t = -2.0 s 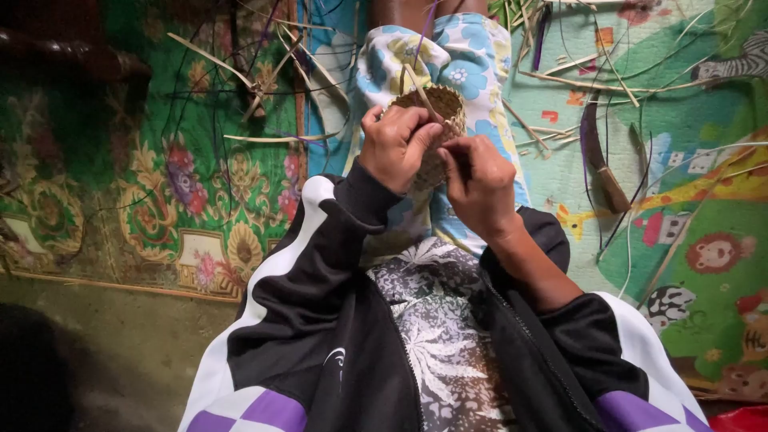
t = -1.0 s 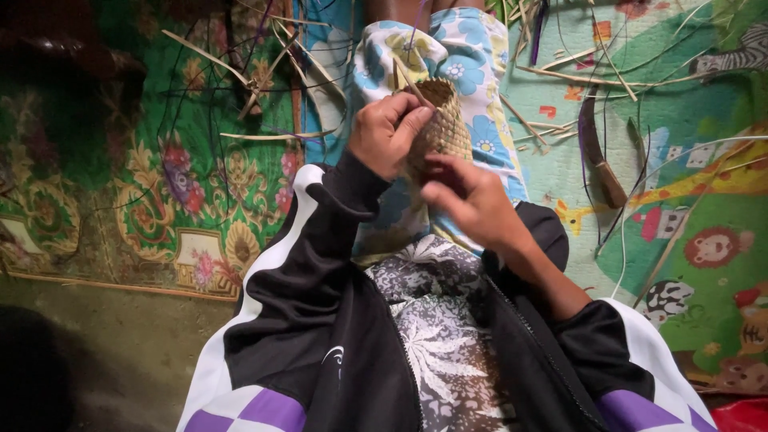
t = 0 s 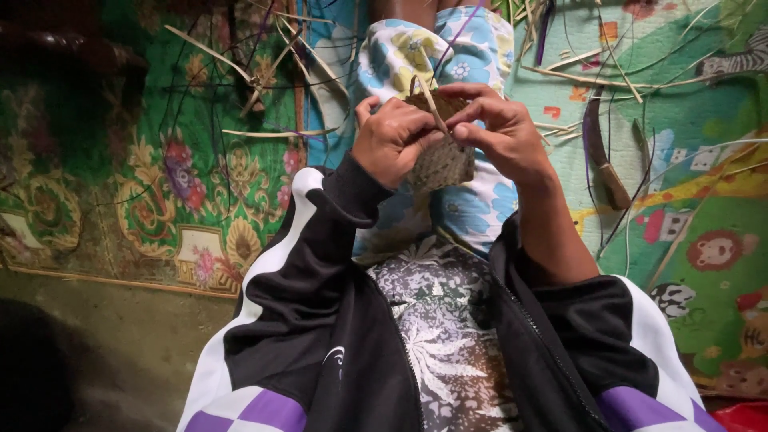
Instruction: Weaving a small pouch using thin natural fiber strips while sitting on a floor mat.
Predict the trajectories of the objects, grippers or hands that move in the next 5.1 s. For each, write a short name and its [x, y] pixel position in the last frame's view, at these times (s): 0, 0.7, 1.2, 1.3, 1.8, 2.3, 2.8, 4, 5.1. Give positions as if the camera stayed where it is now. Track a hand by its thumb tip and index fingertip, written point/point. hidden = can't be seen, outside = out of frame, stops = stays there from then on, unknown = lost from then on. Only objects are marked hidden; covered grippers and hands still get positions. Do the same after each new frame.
small woven straw pouch: [440, 142] [435, 140] [414, 139] [412, 142] [416, 144] [417, 144] [425, 133] [440, 149] [442, 145]
thin purple fiber strip: [446, 54] [435, 143] [435, 139] [438, 141] [452, 155] [420, 159] hidden [512, 151] [517, 185]
left hand: [448, 135]/[433, 135] [417, 119]/[411, 120] [487, 181]/[485, 177] [511, 187]/[516, 181] [547, 249]/[534, 264] [584, 252]/[571, 253] [475, 203]/[500, 165] [441, 132]/[437, 134] [428, 123]/[426, 120]
right hand: [450, 133]/[446, 126] [447, 128]/[447, 125] [421, 134]/[426, 123] [418, 138]/[422, 122] [422, 134]/[426, 120] [429, 133]/[428, 125] [441, 124]/[441, 127] [458, 113]/[454, 116] [458, 132]/[459, 150]

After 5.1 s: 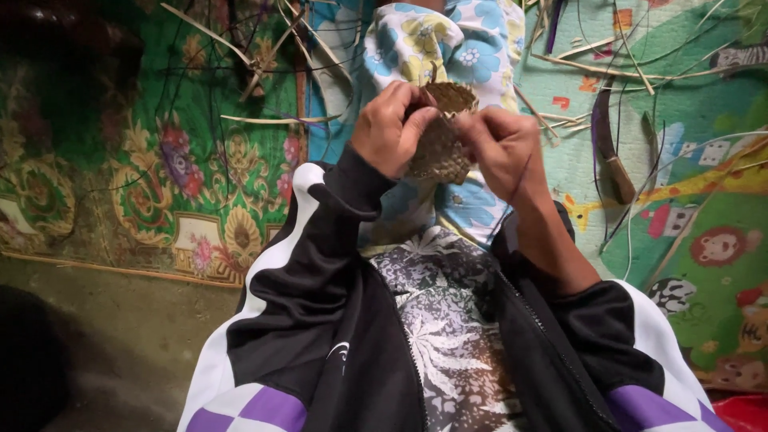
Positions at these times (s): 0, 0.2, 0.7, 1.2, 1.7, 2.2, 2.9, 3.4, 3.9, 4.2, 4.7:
small woven straw pouch: [444, 134] [447, 128] [449, 126] [445, 138] [444, 141] [438, 139] [440, 135] [426, 130] [438, 142] stops
thin purple fiber strip: [521, 178] [453, 135] [446, 132] [445, 138] [446, 140] [438, 142] [438, 126] [444, 144] [451, 161] [449, 150] [444, 132]
left hand: [430, 112]/[428, 108] [436, 111]/[430, 108] [439, 104]/[438, 100] [443, 124]/[432, 124] [432, 128]/[428, 125] [427, 134]/[428, 136] [440, 146]/[428, 150] [514, 178]/[499, 177] [436, 119]/[431, 105] [442, 125]/[439, 114] [433, 127]/[428, 122]
right hand: [461, 121]/[462, 140] [453, 149]/[453, 146] [448, 181]/[458, 178] [453, 128]/[447, 122] [449, 136]/[449, 128] [440, 143]/[440, 136] [446, 124]/[444, 116] [430, 141]/[432, 132] [450, 122]/[446, 141] [446, 123]/[459, 116] [447, 127]/[447, 127]

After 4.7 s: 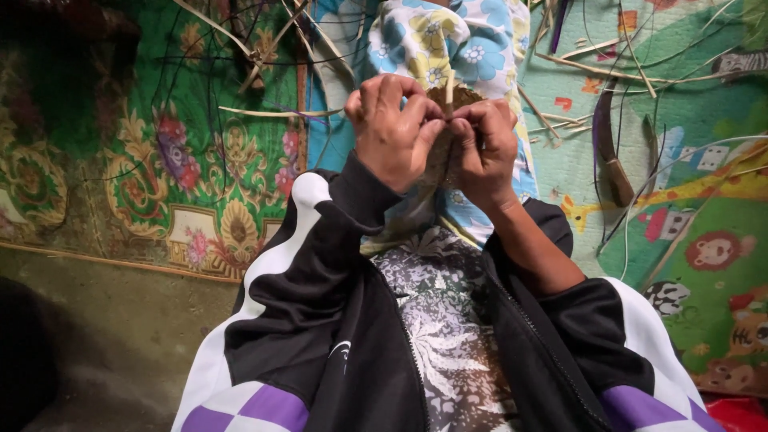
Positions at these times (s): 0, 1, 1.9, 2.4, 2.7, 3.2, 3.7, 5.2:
small woven straw pouch: [446, 139] [448, 126] [454, 119] [450, 128] [449, 130] [454, 133] [454, 133] [444, 131]
thin purple fiber strip: [450, 127] [448, 109] [444, 112] [441, 97] [450, 104] [451, 104] [454, 103] [447, 98]
left hand: [439, 122]/[433, 117] [433, 92]/[431, 91] [438, 93]/[438, 95] [442, 107]/[443, 97] [440, 114]/[432, 89] [446, 111]/[437, 109] [448, 118]/[439, 106] [439, 93]/[439, 93]
right hand: [453, 122]/[453, 122] [437, 118]/[490, 84] [437, 145]/[438, 128] [461, 118]/[469, 97] [460, 113]/[456, 100] [461, 114]/[456, 100] [462, 116]/[455, 103] [450, 119]/[451, 96]

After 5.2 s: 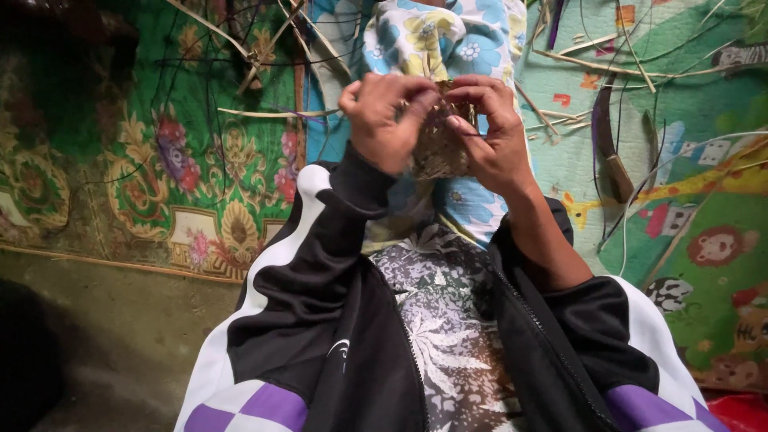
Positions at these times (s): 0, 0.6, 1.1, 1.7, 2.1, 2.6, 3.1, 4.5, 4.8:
thin purple fiber strip: [444, 98] [415, 65] [462, 121] [496, 111] [433, 84] [439, 93] [450, 116] [425, 81] [429, 83]
left hand: [436, 94]/[436, 94] [308, 47]/[335, 41] [422, 98]/[386, 73] [397, 106]/[312, 60] [437, 101]/[435, 102] [449, 106]/[438, 106] [444, 98]/[434, 103] [448, 106]/[437, 112] [454, 123]/[440, 118]
right hand: [447, 120]/[447, 97] [445, 121]/[446, 100] [444, 123]/[449, 102] [467, 103]/[476, 98] [448, 120]/[458, 121] [456, 132]/[457, 122] [461, 146]/[459, 146] [462, 137]/[459, 137] [458, 123]/[469, 143]

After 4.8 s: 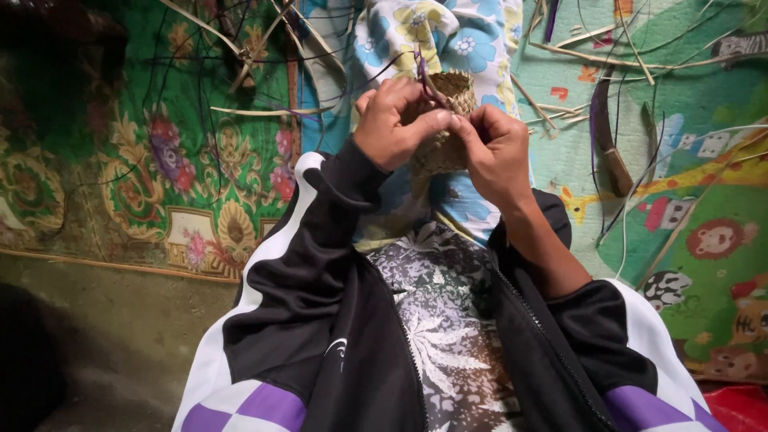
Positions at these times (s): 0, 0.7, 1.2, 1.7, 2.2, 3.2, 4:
thin purple fiber strip: [422, 79] [397, 69] [403, 56] [410, 58] [418, 61] [402, 57] [405, 65]
thin pointed weaving stick: [534, 103] [521, 90] [480, 99] [460, 121] [460, 125] [446, 112] [439, 112]
left hand: [448, 119]/[435, 114] [420, 108]/[425, 105] [427, 92]/[434, 89] [431, 93]/[433, 91] [437, 97]/[440, 99] [422, 92]/[429, 92] [426, 101]/[435, 103]
right hand: [453, 119]/[464, 139] [523, 101]/[536, 100] [495, 119]/[495, 98] [494, 130]/[477, 115] [494, 136]/[476, 121] [474, 134]/[461, 116] [469, 134]/[455, 113]

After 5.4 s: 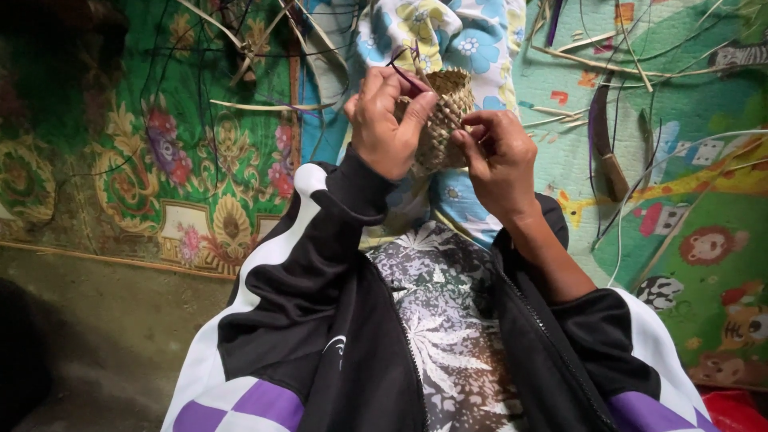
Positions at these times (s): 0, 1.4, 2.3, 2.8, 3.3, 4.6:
thin purple fiber strip: [401, 70] [409, 60] [405, 56] [402, 56] [410, 59] [422, 72]
thin pointed weaving stick: [452, 119] [440, 109] [448, 115] [453, 121] [456, 123] [483, 107]
left hand: [432, 99]/[426, 100] [424, 82]/[419, 86] [424, 91]/[422, 85] [423, 90]/[415, 87] [427, 97]/[418, 94] [439, 98]/[431, 86]
right hand: [458, 137]/[466, 123] [465, 140]/[444, 113] [470, 144]/[461, 127] [472, 144]/[475, 140] [477, 145]/[475, 136] [473, 106]/[483, 73]

